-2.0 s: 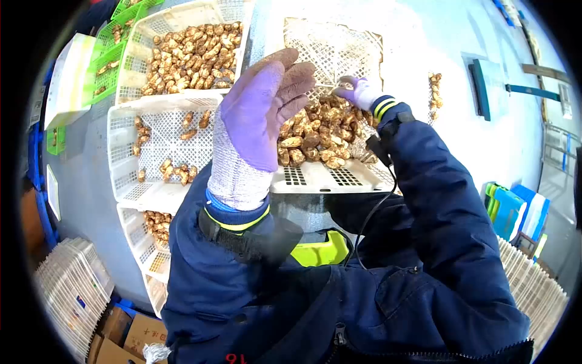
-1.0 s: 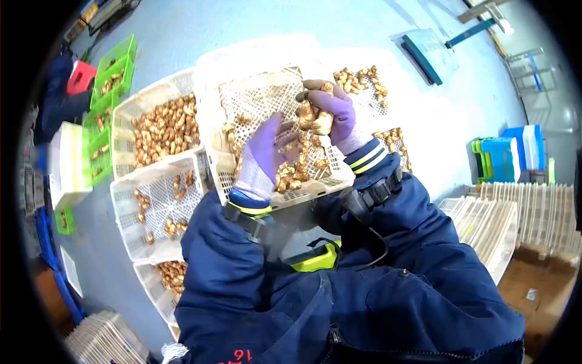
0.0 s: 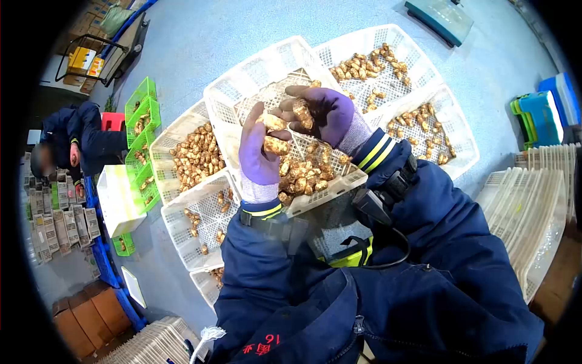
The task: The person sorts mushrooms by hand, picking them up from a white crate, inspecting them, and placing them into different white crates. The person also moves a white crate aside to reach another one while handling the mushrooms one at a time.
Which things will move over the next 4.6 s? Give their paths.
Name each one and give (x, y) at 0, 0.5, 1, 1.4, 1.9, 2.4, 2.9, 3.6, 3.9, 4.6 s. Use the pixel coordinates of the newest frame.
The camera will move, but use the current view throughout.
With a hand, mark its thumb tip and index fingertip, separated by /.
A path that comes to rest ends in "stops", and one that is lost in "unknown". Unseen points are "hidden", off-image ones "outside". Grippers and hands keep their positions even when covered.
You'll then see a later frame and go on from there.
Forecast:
thick brown mushroom: (276, 145) (289, 147) (303, 149) (290, 138) (276, 129) (225, 161) (195, 187) (198, 187) (199, 187) (205, 177)
pale-stemmed mushroom: (271, 121) (281, 117) (291, 112) (266, 113) (254, 119) hidden hidden hidden hidden hidden
long brown mushroom: (303, 113) (350, 86) (307, 129) (286, 121) (298, 126) hidden hidden hidden hidden hidden
small brown mushroom: (315, 86) (373, 80) (346, 88) (399, 73) (392, 78) hidden hidden hidden hidden hidden
left hand: (268, 128)/(264, 107) (330, 118)/(332, 110) (307, 121)/(312, 114) (275, 115)/(283, 106) (267, 121)/(276, 111) (231, 150)/(226, 135) (182, 170)/(190, 157) (190, 173)/(192, 159) (189, 172)/(192, 158) (202, 164)/(201, 147)
right hand: (312, 93)/(290, 92) (372, 63)/(336, 57) (347, 71)/(323, 70) (395, 93)/(395, 79) (306, 130)/(302, 112) (329, 129)/(318, 128) (315, 140)/(308, 134) (347, 158)/(352, 150) (349, 164)/(354, 160) (304, 145)/(305, 151)

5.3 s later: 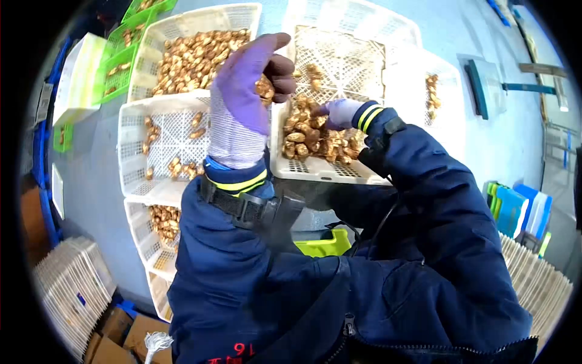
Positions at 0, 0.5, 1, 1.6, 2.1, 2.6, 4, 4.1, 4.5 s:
thick brown mushroom: (264, 89) (232, 94) (251, 85) (248, 85) (304, 96) (352, 98) (352, 94) (348, 91) (317, 82)
bunch of small brown mushrooms: hidden hidden hidden hidden (405, 122) (484, 200) (481, 187) (479, 186) hidden
left hand: (277, 70)/(286, 44) (226, 56)/(247, 40) (252, 55)/(267, 36) (253, 60)/(264, 37) (321, 76)/(332, 55) (379, 60)/(374, 64) (378, 57)/(376, 62) (373, 57)/(371, 59) (332, 42)/(344, 44)
right hand: (331, 127)/(313, 116) (337, 81)/(327, 82) (321, 74)/(326, 73) (312, 105)/(300, 96) (411, 111)/(386, 108) (502, 187)/(484, 171) (483, 195)/(492, 160) (479, 193)/(490, 162) (450, 162)/(442, 149)

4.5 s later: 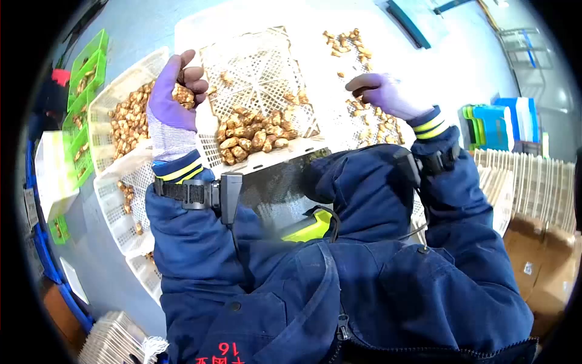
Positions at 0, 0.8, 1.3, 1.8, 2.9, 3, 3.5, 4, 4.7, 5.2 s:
thick brown mushroom: (184, 96) (143, 128) (147, 124) (149, 123) (150, 119) (152, 121) (152, 119) (198, 101) (263, 99) (258, 100)
slender pale mushroom: hidden hidden hidden hidden hidden hidden hidden (250, 84) (298, 62) (283, 54)
left hand: (173, 64)/(194, 56) (124, 102)/(143, 86) (129, 99)/(152, 85) (130, 97)/(153, 84) (130, 99)/(145, 81) (130, 98)/(148, 83) (143, 96)/(156, 80) (220, 86)/(223, 81) (267, 69)/(273, 54) (260, 69)/(266, 66)
right hand: (365, 94)/(352, 86) (265, 113)/(247, 113) (217, 139)/(222, 127) (245, 100)/(247, 101) (250, 107)/(251, 99) (254, 115)/(253, 107) (247, 125)/(253, 115) (263, 90)/(252, 83) (310, 43)/(291, 45) (305, 47)/(285, 43)

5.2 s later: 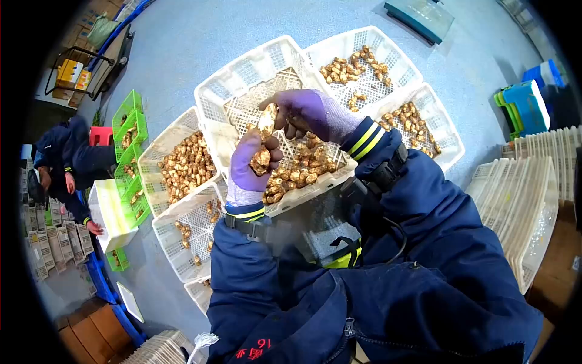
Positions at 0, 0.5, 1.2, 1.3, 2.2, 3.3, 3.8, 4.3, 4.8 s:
thick brown mushroom: (260, 161) (267, 164) (251, 163) (240, 164) (238, 178) (251, 173) (253, 167) (256, 160) (251, 148)
slender pale mushroom: (267, 119) (266, 133) (239, 134) (223, 135) (247, 129) (248, 141) (337, 109) (334, 106) hidden
dark-capped mushroom: hidden hidden (255, 159) (243, 159) (243, 167) hidden (263, 157) (256, 144) (273, 100)
left hand: (253, 138)/(261, 130) (259, 139)/(271, 138) (226, 139)/(257, 129) (213, 145)/(239, 130) (229, 152)/(242, 141) (246, 151)/(257, 147) (225, 141)/(261, 129) (242, 149)/(247, 128) (236, 149)/(243, 131)
right hand: (280, 111)/(265, 111) (266, 114)/(272, 117) (290, 91)/(283, 79) (286, 91)/(280, 78) (261, 119)/(248, 109) (262, 130)/(246, 124) (348, 103)/(338, 102) (266, 159)/(256, 132) (279, 115)/(266, 108)

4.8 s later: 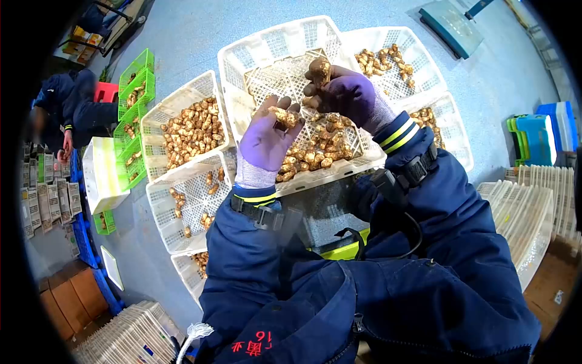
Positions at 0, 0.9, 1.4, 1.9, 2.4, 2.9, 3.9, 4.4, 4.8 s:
thick brown mushroom: (284, 116) (269, 111) (274, 112) (271, 110) (270, 115) (283, 121) hidden hidden hidden
dark-capped mushroom: (320, 71) (313, 81) (307, 92) (302, 97) (304, 95) hidden hidden hidden hidden
left hand: (268, 114)/(277, 98) (260, 111)/(260, 89) (271, 119)/(264, 87) (268, 119)/(259, 87) (261, 125)/(256, 92) (292, 123)/(299, 115) (206, 155)/(203, 126) (284, 136)/(291, 129) (248, 150)/(253, 140)
right hand: (325, 88)/(310, 78) (312, 91)/(301, 88) (291, 103)/(303, 96) (294, 109)/(301, 97) (291, 110)/(294, 107) (291, 149)/(276, 116) (317, 119)/(314, 116) (312, 146)/(318, 142) (296, 153)/(304, 145)

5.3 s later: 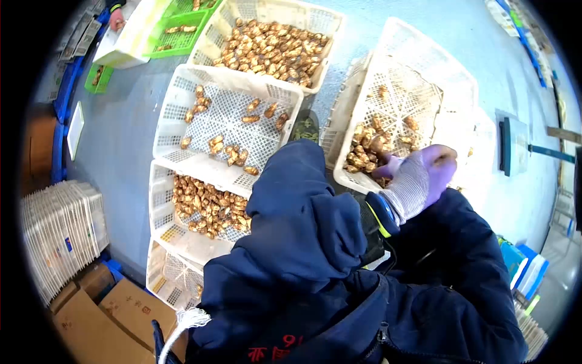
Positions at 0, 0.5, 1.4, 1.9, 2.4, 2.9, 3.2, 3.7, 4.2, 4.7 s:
mottled brown mushroom: hidden (470, 168) (503, 168) (512, 167) (524, 181) (473, 162) (465, 150) (413, 122) (402, 136) (455, 207)
stubby brown mushroom: hidden hidden hidden hidden hidden hidden (424, 129) (424, 129) (419, 109) (495, 182)
left hand: (452, 163)/(456, 163) (447, 130)/(446, 127) (468, 144)/(468, 138) (465, 153)/(463, 129) (458, 177)/(456, 157) (471, 172)/(468, 162) (466, 167)/(464, 153) (414, 92)/(420, 102) (411, 111)/(411, 111) (480, 182)/(478, 193)
right hand: (381, 173)/(382, 165) (469, 185)/(464, 149) (512, 180)/(500, 166) (517, 181)/(508, 162) (527, 197)/(521, 177) (475, 186)/(486, 154) (481, 169)/(483, 146) (444, 143)/(443, 127) (414, 112)/(409, 111) (501, 198)/(481, 163)

